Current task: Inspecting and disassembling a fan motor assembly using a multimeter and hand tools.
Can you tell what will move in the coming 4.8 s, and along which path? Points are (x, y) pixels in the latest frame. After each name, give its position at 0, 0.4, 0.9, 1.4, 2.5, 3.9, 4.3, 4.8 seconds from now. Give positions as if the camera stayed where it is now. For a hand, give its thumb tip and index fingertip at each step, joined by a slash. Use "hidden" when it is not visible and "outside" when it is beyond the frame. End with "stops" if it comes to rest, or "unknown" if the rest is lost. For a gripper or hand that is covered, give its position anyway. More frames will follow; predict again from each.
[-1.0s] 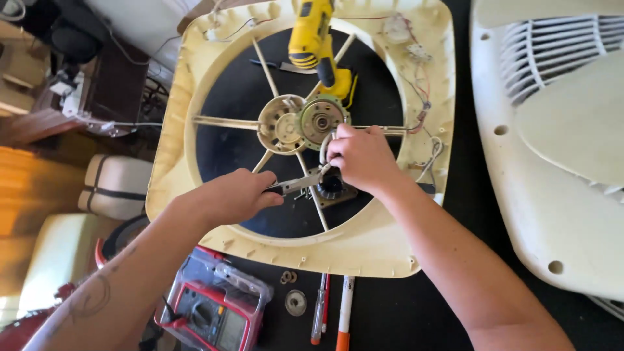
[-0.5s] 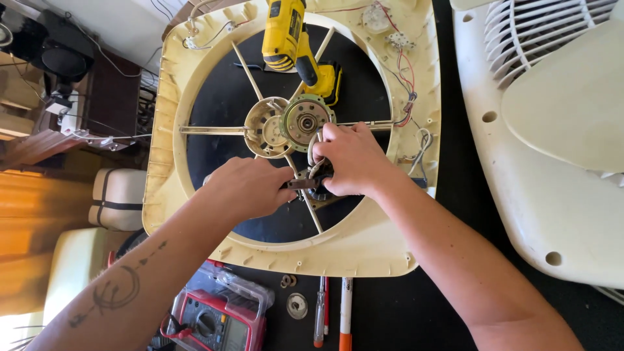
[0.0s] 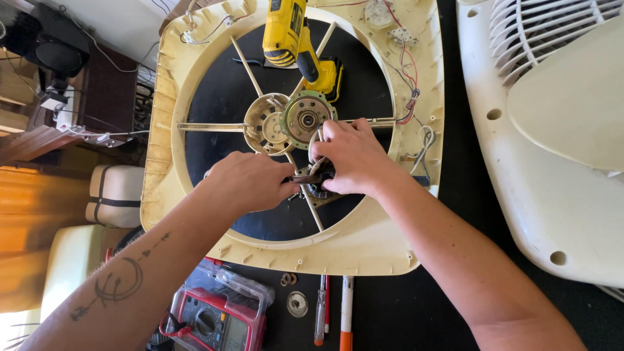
right hand: (323, 187)/(322, 162) (320, 202)/(318, 166) stops

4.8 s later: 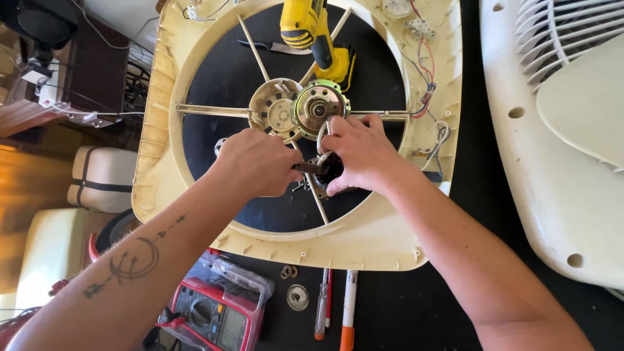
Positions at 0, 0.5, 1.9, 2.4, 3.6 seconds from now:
metal pliers with dark handles: (300, 167) (305, 166) (294, 153) (308, 174) (304, 172)
left hand: (298, 173)/(289, 167) (302, 174)/(290, 167) (309, 158)/(298, 164) (308, 185)/(299, 182) (298, 177)/(288, 170)

